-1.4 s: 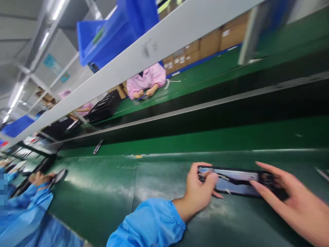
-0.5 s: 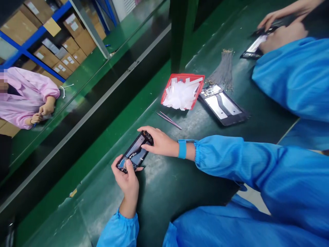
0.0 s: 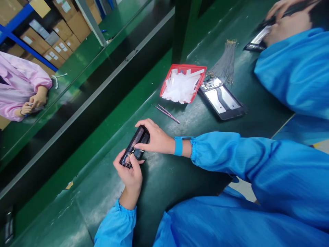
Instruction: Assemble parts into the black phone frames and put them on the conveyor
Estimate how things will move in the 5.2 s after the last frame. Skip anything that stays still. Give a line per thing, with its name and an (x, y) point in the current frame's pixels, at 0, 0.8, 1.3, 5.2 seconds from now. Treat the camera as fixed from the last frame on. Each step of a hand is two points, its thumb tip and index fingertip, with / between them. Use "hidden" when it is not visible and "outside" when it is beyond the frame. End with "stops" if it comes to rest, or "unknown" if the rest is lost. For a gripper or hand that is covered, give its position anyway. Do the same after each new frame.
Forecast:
black phone frame with flex cable: (135, 146) (132, 147) (134, 149) (106, 129)
left hand: (133, 154)/(123, 152) (129, 152)/(120, 151) (123, 148)/(119, 146) (114, 151)/(116, 159)
right hand: (137, 145)/(136, 127) (136, 145)/(135, 129) (139, 140)/(135, 136) unknown

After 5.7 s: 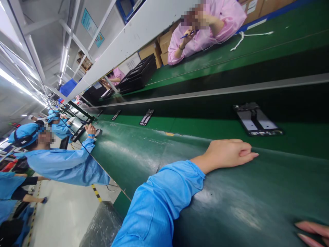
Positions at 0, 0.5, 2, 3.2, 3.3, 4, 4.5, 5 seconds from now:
left hand: (256, 152)/(238, 158) (258, 154)/(243, 156) (257, 138)/(232, 137) (260, 138)/(233, 138) (259, 138)/(233, 138) (257, 137)/(231, 137) (261, 137)/(235, 137) (260, 137)/(234, 138)

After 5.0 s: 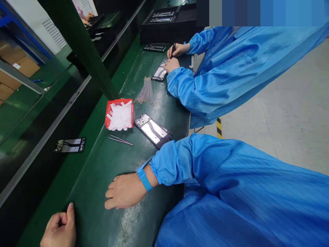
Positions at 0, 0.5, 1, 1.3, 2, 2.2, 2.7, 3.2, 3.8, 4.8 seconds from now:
black phone frame with flex cable: hidden hidden hidden outside outside outside (102, 197) (110, 203) (97, 201) (104, 182)
left hand: (70, 205)/(63, 227) (70, 205)/(64, 227) (71, 206)/(64, 227) (72, 206)/(66, 226) outside outside (97, 194)/(97, 191) (81, 208)/(92, 196) (84, 203)/(78, 198) unknown
right hand: (115, 207)/(110, 205) (115, 208)/(111, 204) (116, 209)/(111, 204) (118, 211)/(113, 206) (120, 212)/(120, 215) (119, 210)/(119, 212) (100, 199)/(102, 189) (100, 198)/(98, 198) (99, 205)/(92, 196) (96, 200)/(96, 197)

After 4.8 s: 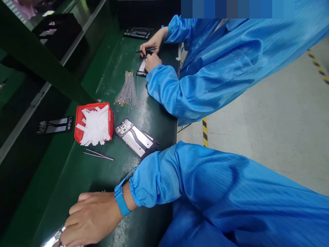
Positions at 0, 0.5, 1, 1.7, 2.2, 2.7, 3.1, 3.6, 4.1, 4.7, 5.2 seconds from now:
black phone frame with flex cable: (72, 226) (74, 226) (76, 234) (67, 246) outside outside outside outside outside outside outside
right hand: outside/(67, 239) (68, 241)/(72, 233) (71, 237)/(76, 231) (74, 243)/(75, 234) (76, 239)/(77, 233) (79, 240)/(79, 234) (79, 244)/(78, 238) (78, 246)/(76, 242) (78, 246)/(77, 238) (78, 246)/(75, 242) (79, 220)/(61, 218)

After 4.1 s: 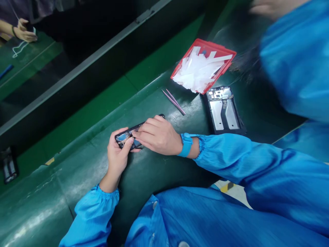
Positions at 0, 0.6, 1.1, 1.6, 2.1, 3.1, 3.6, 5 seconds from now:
black phone frame with flex cable: (139, 133) (139, 134) (127, 129) (132, 129) (134, 129) (132, 129) (128, 128) (137, 148)
left hand: (133, 138)/(126, 130) (132, 136)/(126, 130) (118, 132)/(112, 129) (128, 136)/(117, 132) (132, 138)/(119, 135) (130, 139)/(113, 131) (128, 133)/(111, 127) (135, 140)/(128, 131)
right hand: (137, 137)/(134, 134) (137, 138)/(133, 135) (143, 124)/(135, 113) (135, 129)/(139, 107) (131, 134)/(137, 113) (125, 134)/(133, 108) (128, 132)/(132, 106) (134, 138)/(128, 133)

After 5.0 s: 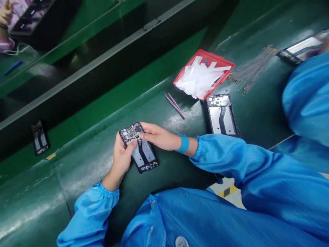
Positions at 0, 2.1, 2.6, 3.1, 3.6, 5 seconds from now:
black phone frame with flex cable: (139, 147) (114, 97) (135, 89) stops
black phone frame with silver plate: (222, 117) (222, 117) (231, 109) (178, 145) (167, 139) (133, 136)
black phone frame with silver plate: hidden hidden hidden (245, 110) (229, 107) (158, 115)
left hand: (137, 139)/(130, 130) (102, 105)/(96, 107) (101, 106)/(85, 99) (162, 144)/(159, 132) (160, 135)/(148, 120) (126, 128)/(125, 126)
right hand: (137, 137)/(130, 132) (177, 123)/(182, 107) (227, 118)/(252, 95) (182, 164)/(191, 137) (211, 120)/(238, 98) (154, 112)/(154, 109)

